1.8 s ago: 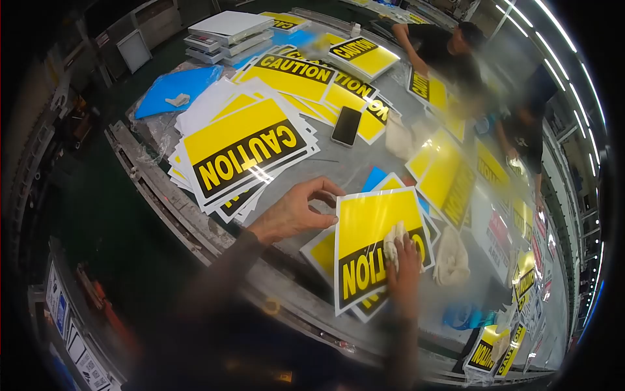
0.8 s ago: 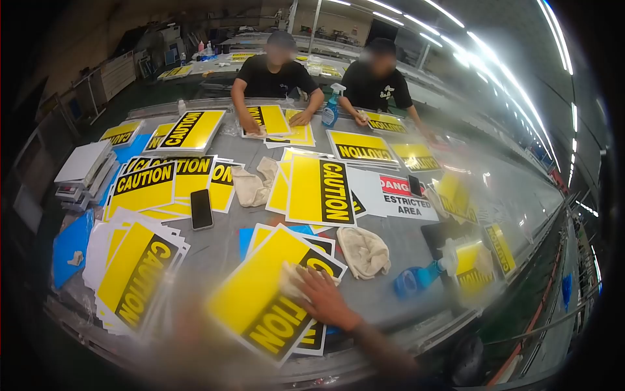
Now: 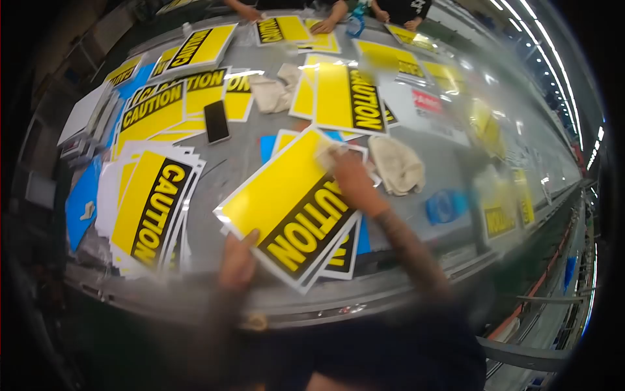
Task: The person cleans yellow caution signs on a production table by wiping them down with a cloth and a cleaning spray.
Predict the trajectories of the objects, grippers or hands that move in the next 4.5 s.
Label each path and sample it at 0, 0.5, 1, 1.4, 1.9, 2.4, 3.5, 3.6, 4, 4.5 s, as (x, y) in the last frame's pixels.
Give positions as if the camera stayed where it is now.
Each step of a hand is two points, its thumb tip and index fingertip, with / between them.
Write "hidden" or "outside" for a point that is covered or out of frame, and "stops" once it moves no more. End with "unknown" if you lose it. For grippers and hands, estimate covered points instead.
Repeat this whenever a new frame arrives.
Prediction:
yellow caution sign: (291, 203) (286, 201) (289, 199) (294, 198) (280, 208) (271, 208) (291, 204) stops
beige wiping cloth: (330, 156) (324, 155) (283, 221) (277, 247) (319, 198) hidden (336, 201) stops
blue spray bottle: (449, 206) (449, 206) (449, 206) (449, 206) (449, 206) (449, 206) (446, 208) (440, 216) (420, 237) (411, 246)
left hand: (256, 232)/(253, 215) (249, 224)/(254, 213) (249, 223)/(253, 212) (251, 225)/(254, 213) (254, 222)/(260, 207) (244, 240)/(249, 223) (241, 231)/(245, 218) (241, 229)/(246, 216) stops
right hand: (327, 186)/(320, 167) (322, 179)/(317, 159) (294, 238)/(279, 220) (291, 266)/(265, 255) (311, 218)/(301, 200) (353, 180)/(347, 162) (453, 190)/(460, 170) (422, 208)/(422, 189) (377, 234)/(386, 218) (364, 243)/(378, 226)

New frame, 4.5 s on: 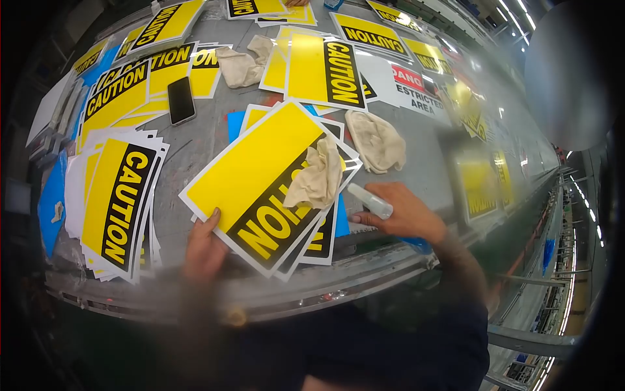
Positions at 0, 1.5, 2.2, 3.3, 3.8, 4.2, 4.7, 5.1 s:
yellow caution sign: (266, 184) (245, 185) (255, 182) (257, 186) (256, 184) (257, 184) (249, 187) (249, 186)
beige wiping cloth: (316, 176) hidden (303, 168) (319, 127) (310, 178) (332, 171) (321, 154) (295, 174)
blue spray bottle: (398, 223) hidden (434, 169) stops
right hand: (352, 222)/(365, 203) (340, 195)/(341, 180) (303, 165)/(318, 147) (307, 127)/(315, 122) (302, 208)/(290, 188) (321, 194)/(317, 168) (321, 174)/(313, 147) (302, 192)/(289, 162)

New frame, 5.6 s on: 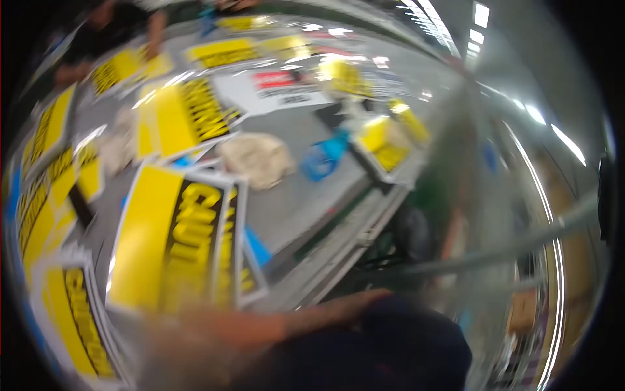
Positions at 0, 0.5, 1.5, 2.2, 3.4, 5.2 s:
yellow caution sign: (171, 244) (178, 241) (163, 282) (164, 246) (171, 237) hidden
beige wiping cloth: hidden hidden hidden (157, 298) (199, 291) hidden
left hand: (139, 303)/(156, 281) (140, 292)/(157, 273) (130, 303)/(143, 266) (139, 303)/(152, 275) (161, 283)/(156, 274) unknown
right hand: (205, 330)/(183, 314) (183, 316)/(170, 297) (172, 266)/(159, 241) (180, 325)/(154, 311) (222, 308)/(195, 299) unknown

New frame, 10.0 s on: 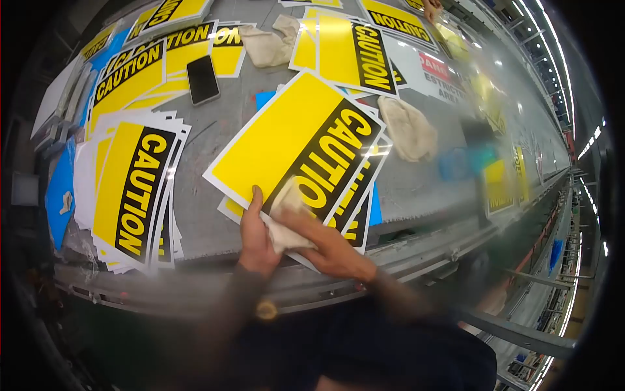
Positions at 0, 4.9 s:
yellow caution sign: (295, 154) (262, 141)
left hand: (256, 186)/(274, 177) (256, 175)/(275, 163)
right hand: (292, 253)/(275, 219) (305, 134)/(301, 118)

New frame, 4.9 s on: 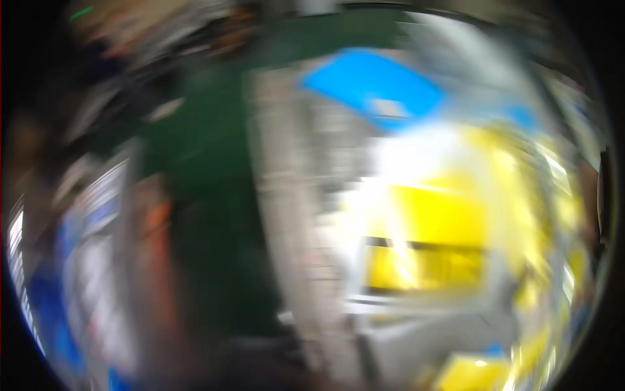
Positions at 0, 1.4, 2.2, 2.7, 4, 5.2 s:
yellow caution sign: (474, 374) (460, 388) outside outside outside outside
left hand: (449, 378)/(454, 381) (435, 375)/(439, 373) outside outside/(437, 389) outside/(451, 384) (434, 387)/(437, 375)
right hand: (470, 388)/(482, 381) outside outside outside outside outside

